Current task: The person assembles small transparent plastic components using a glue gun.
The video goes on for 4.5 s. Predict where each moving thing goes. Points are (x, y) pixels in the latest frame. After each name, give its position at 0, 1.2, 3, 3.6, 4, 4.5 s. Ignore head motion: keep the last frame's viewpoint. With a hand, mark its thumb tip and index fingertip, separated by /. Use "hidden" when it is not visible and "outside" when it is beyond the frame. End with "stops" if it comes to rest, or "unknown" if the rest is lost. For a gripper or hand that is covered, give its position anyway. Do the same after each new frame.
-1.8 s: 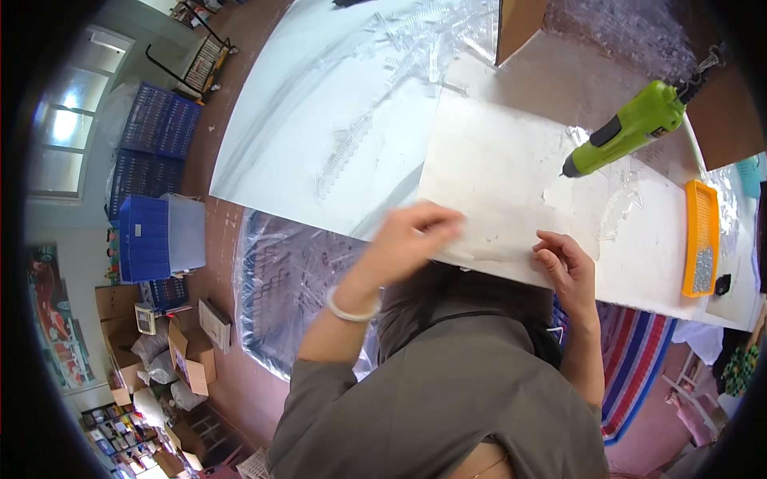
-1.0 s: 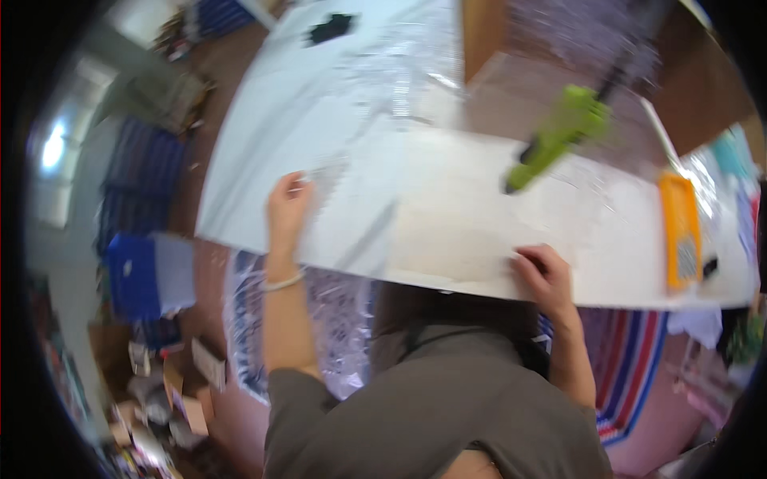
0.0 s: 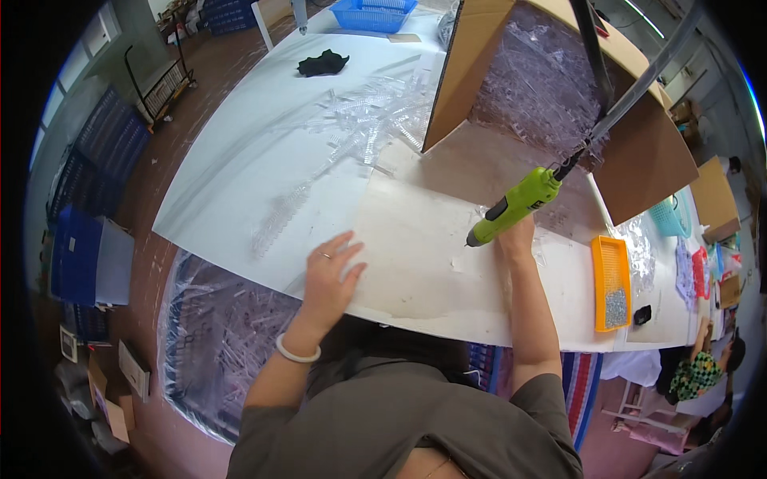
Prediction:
clear plastic comb half: hidden (543, 286) (418, 294) (434, 288) stops
clear toothed plastic strip: hidden hidden (363, 162) (389, 262) (445, 307) (438, 292)
left hand: (358, 266)/(356, 244) (381, 284)/(384, 277) (353, 155)/(345, 145) (338, 278)/(342, 270) (391, 307)/(396, 299) (391, 288)/(394, 282)
right hand: (496, 206)/(496, 199) (560, 274)/(572, 271) (445, 294)/(451, 283) (456, 282)/(466, 265) (474, 324)/(478, 315) (468, 301)/(471, 294)

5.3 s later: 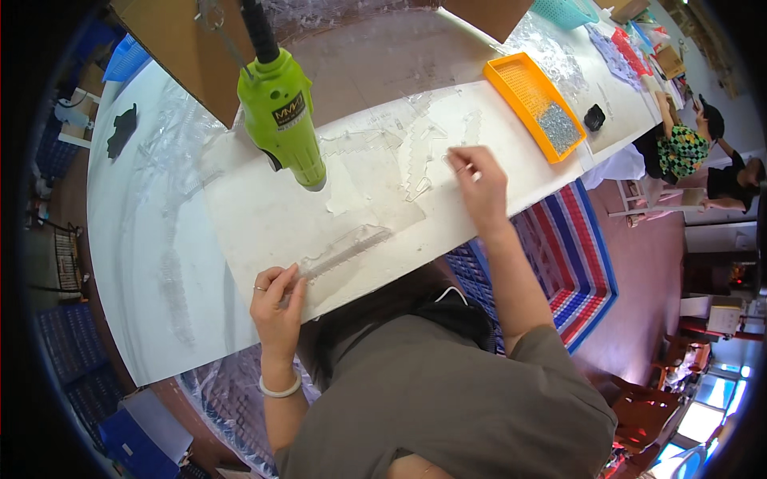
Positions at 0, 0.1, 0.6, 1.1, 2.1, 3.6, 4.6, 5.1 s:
clear plastic comb half: (345, 245) (345, 245) (345, 245) (345, 245) (341, 250) (352, 271) (349, 279) (342, 273)
clear toothed plastic strip: (348, 254) (348, 254) (348, 254) (348, 254) (338, 256) (349, 277) (345, 285) (339, 279)
clear plastic comb half: (470, 132) (466, 144) (479, 250) (348, 266) (339, 244) (352, 270) (349, 279) (343, 273)
left hand: (300, 283)/(295, 268) (296, 285)/(287, 268) (352, 293)/(343, 266) (313, 293)/(308, 269) (303, 268)/(305, 253) (345, 288)/(333, 268) (344, 291)/(335, 277) (319, 291)/(310, 292)
right hand: (451, 160)/(453, 152) (463, 143)/(466, 137) (446, 225)/(443, 229) (392, 241)/(382, 241) (371, 222)/(377, 218) (381, 262)/(366, 253) (369, 277)/(355, 263) (377, 265)/(371, 254)

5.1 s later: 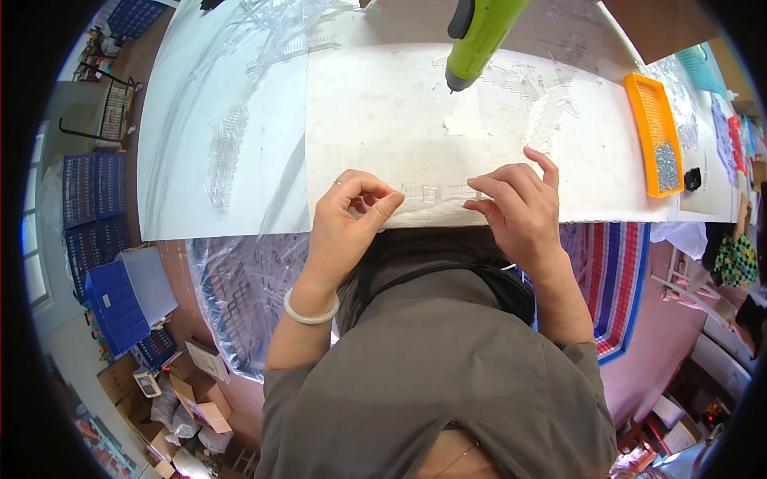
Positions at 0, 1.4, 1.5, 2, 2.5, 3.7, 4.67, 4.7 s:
clear plastic comb half: (435, 193) (209, 182) (208, 171) hidden hidden hidden hidden hidden
clear toothed plastic strip: (435, 196) (209, 183) (208, 171) hidden hidden hidden hidden hidden
clear plastic comb half: (435, 193) (209, 183) (208, 171) hidden hidden hidden hidden hidden
clear plastic comb half: hidden hidden hidden (514, 83) (534, 151) (432, 162) (437, 175) (437, 175)
clear toothed plastic strip: (306, 50) (306, 50) (306, 50) (306, 50) (332, 62) (426, 160) (441, 194) (440, 191)
left hand: (399, 202)/(387, 198) (203, 168)/(202, 170) (200, 163)/(195, 161) (327, 85)/(325, 71) (358, 84)/(366, 72) (382, 173)/(374, 148) (388, 210)/(392, 188) (386, 207)/(390, 187)
right hand: (472, 201)/(476, 186) (492, 167)/(492, 144) (496, 163)/(497, 142) (523, 81)/(525, 78) (530, 164)/(535, 159) (500, 164)/(499, 158) (486, 193)/(492, 185) (483, 192)/(489, 184)

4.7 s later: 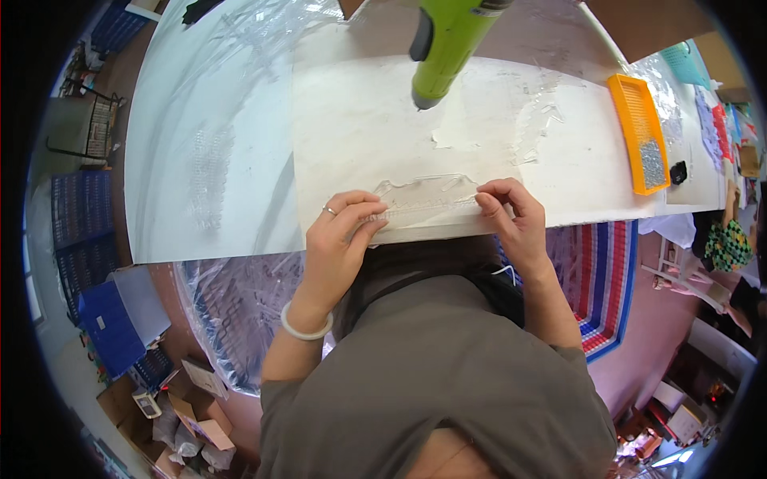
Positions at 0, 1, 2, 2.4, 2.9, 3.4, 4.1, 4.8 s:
clear plastic comb half: (427, 189) (423, 185) (430, 189) (430, 189) (430, 189) (413, 191) (418, 187) (406, 188)
clear toothed plastic strip: (431, 207) (422, 196) (430, 196) (430, 196) (430, 196) (412, 195) (417, 191) (405, 191)
clear plastic comb half: hidden hidden (557, 178) (473, 224) (428, 193) (418, 184) (420, 181) (409, 185)
left hand: (377, 224)/(381, 204) (370, 201)/(370, 190) (441, 254)/(442, 209) (443, 259)/(450, 247) (369, 210)/(377, 191) (361, 195)/(361, 181) (370, 187)/(376, 180) (366, 194)/(367, 182)
right hand: (472, 204)/(478, 196) (469, 194)/(475, 186) (570, 158)/(572, 157) (500, 184)/(495, 179) (476, 192)/(473, 185) (472, 185)/(467, 180) (461, 178)/(462, 174) (448, 179)/(449, 176)

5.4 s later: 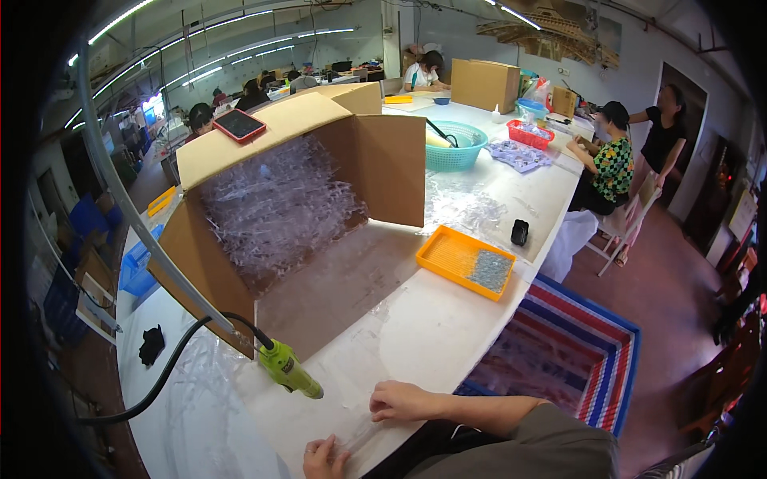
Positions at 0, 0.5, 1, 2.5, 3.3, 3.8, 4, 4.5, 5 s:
row of assembled clear plastic combs: hidden hidden (229, 478) (229, 478) (229, 478) (222, 469) (221, 471) outside outside
clear plastic comb half: (357, 432) (370, 422) (374, 428) (373, 445) outside hidden hidden hidden hidden
clear toothed plastic strip: (358, 435) (371, 424) (376, 430) (373, 445) outside hidden hidden hidden hidden
clear plastic comb half: (357, 430) (368, 420) (373, 428) (370, 447) outside hidden hidden hidden hidden
left hand: (342, 453)/(337, 445) (355, 442)/(341, 425) (368, 440)/(358, 431) (368, 460)/(357, 449) (215, 478)/(207, 475) (242, 478)/(202, 468) outside/(197, 461) outside/(188, 472) outside
right hand: (374, 418)/(375, 409) (392, 411)/(377, 402) (392, 422)/(377, 415) (385, 442)/(368, 432) (388, 409)/(374, 397) (385, 407)/(376, 400) (383, 408)/(375, 401) (387, 400)/(378, 394) (390, 396)/(384, 393)

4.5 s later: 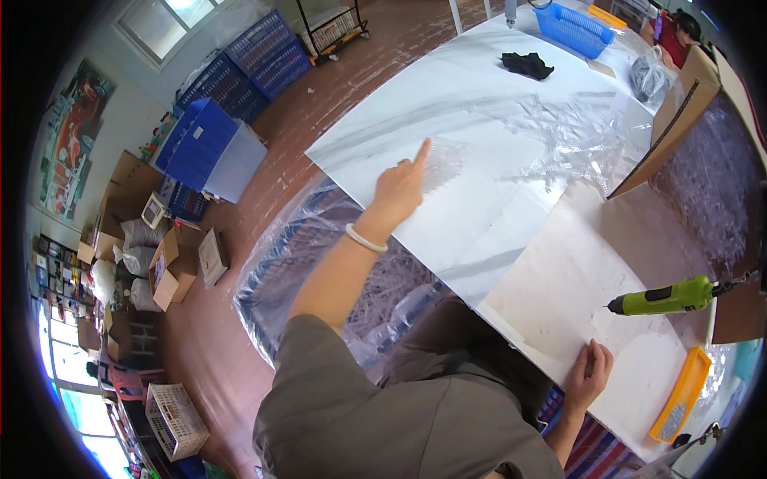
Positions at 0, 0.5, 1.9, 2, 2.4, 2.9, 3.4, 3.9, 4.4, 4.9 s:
row of assembled clear plastic combs: (436, 168) (355, 122) (365, 126) stops
bunch of clear plastic parts: hidden hidden hidden hidden hidden (682, 224) (652, 299) (645, 297) stops
clear plastic comb half: hidden hidden hidden hidden hidden hidden hidden (645, 313) (613, 373) (579, 364)
left hand: (411, 195)/(425, 139) (346, 147)/(345, 105) (560, 200)/(573, 191) (554, 241)/(571, 225) (544, 287)/(560, 273) (547, 289)/(561, 275) (548, 288)/(563, 274) (552, 289)/(566, 275) (573, 345)/(580, 341) (574, 342)/(577, 334)
right hand: (587, 352)/(594, 342) (590, 354)/(594, 348) (578, 353)/(586, 345) (580, 353)/(588, 344) (668, 320)/(678, 314) (649, 227)/(662, 215) (661, 287)/(670, 277) (649, 319)/(650, 315) (604, 371)/(613, 365) (604, 371)/(607, 359)

